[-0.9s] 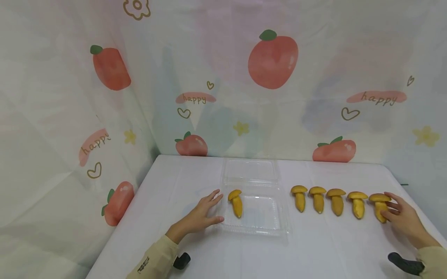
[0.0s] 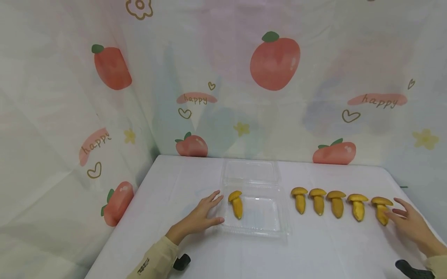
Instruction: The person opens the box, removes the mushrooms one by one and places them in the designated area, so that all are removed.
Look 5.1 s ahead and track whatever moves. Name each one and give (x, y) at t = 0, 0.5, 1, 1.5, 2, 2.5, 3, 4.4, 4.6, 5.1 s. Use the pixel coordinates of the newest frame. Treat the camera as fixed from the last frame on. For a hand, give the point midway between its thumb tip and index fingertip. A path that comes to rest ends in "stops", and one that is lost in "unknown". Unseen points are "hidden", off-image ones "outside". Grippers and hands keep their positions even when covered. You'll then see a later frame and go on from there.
right hand: (397, 203) (388, 195) (360, 190) (333, 189) (311, 187) (292, 186) (273, 191) (245, 201) stops

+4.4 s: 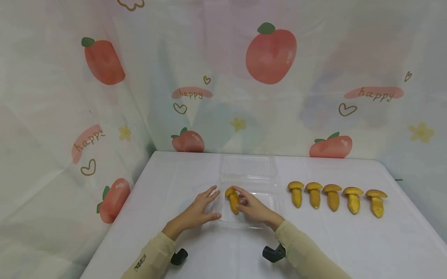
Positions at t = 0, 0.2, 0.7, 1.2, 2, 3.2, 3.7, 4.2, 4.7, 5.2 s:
yellow mushroom: (233, 199) (233, 199) (234, 200) (238, 199) (244, 195) (287, 191) (311, 190) (330, 192) (347, 192) (363, 193)
right hand: (241, 196) (240, 197) (240, 198) (244, 196) (251, 193) (292, 189) (317, 188) (335, 188) (352, 189) (367, 189)

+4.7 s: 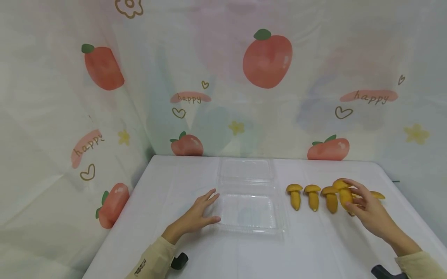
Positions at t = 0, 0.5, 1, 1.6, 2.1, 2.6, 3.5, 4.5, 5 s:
yellow mushroom: (344, 194) (359, 194) (375, 198) (390, 197) (397, 201) (397, 204) stops
right hand: (349, 191) (364, 190) (383, 192) (399, 192) (406, 197) (408, 203) (407, 204) unknown

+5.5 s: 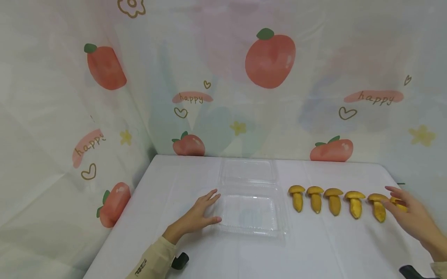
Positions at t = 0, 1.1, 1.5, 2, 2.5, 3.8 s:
left hand: (229, 206) (229, 206) (229, 204) (228, 198) (227, 188) (226, 169)
right hand: (391, 192) (328, 198) (314, 196) (306, 193) (299, 186) (292, 169)

